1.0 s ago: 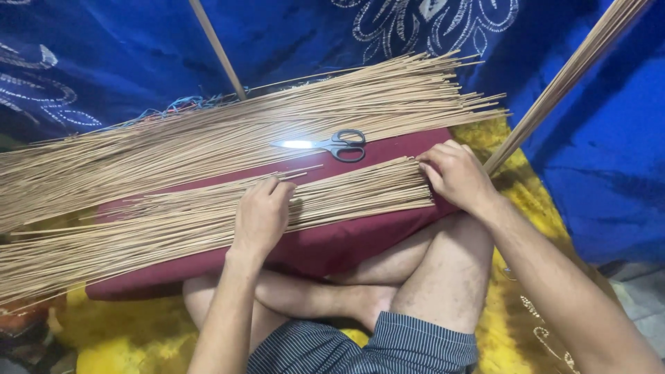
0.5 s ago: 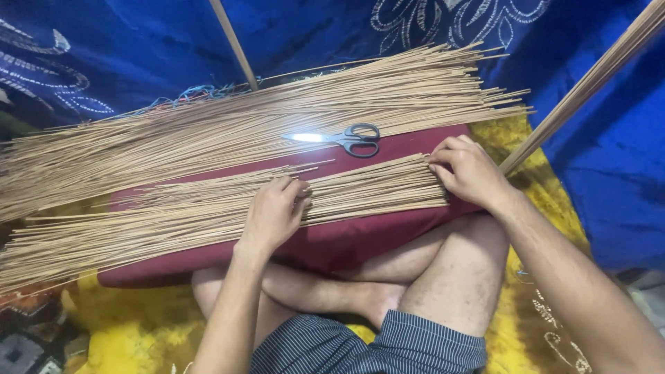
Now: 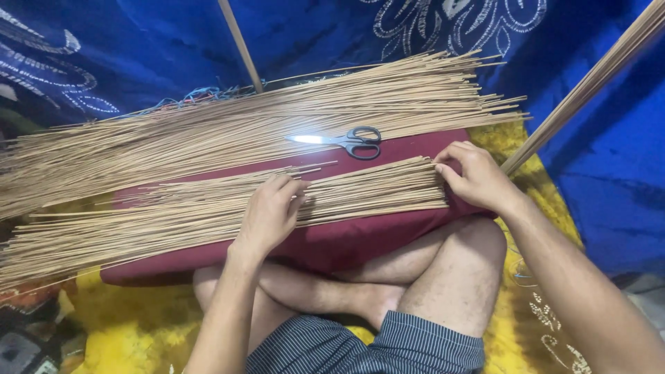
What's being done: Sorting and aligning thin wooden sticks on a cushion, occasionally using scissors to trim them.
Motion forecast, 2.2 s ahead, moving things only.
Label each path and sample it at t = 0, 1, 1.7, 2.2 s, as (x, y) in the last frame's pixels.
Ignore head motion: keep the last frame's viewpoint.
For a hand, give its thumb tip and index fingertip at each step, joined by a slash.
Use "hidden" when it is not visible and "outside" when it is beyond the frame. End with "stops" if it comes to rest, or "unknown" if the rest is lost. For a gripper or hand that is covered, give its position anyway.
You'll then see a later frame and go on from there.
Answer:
thin wooden stick: hidden hidden (288, 220) (330, 204)
left hand: (302, 200)/(308, 190) (292, 209)/(301, 211) (326, 222)/(330, 221) (291, 214)/(291, 209)
right hand: (441, 169)/(438, 165) (438, 166)/(447, 150) (373, 220)/(363, 203) (405, 201)/(397, 196)

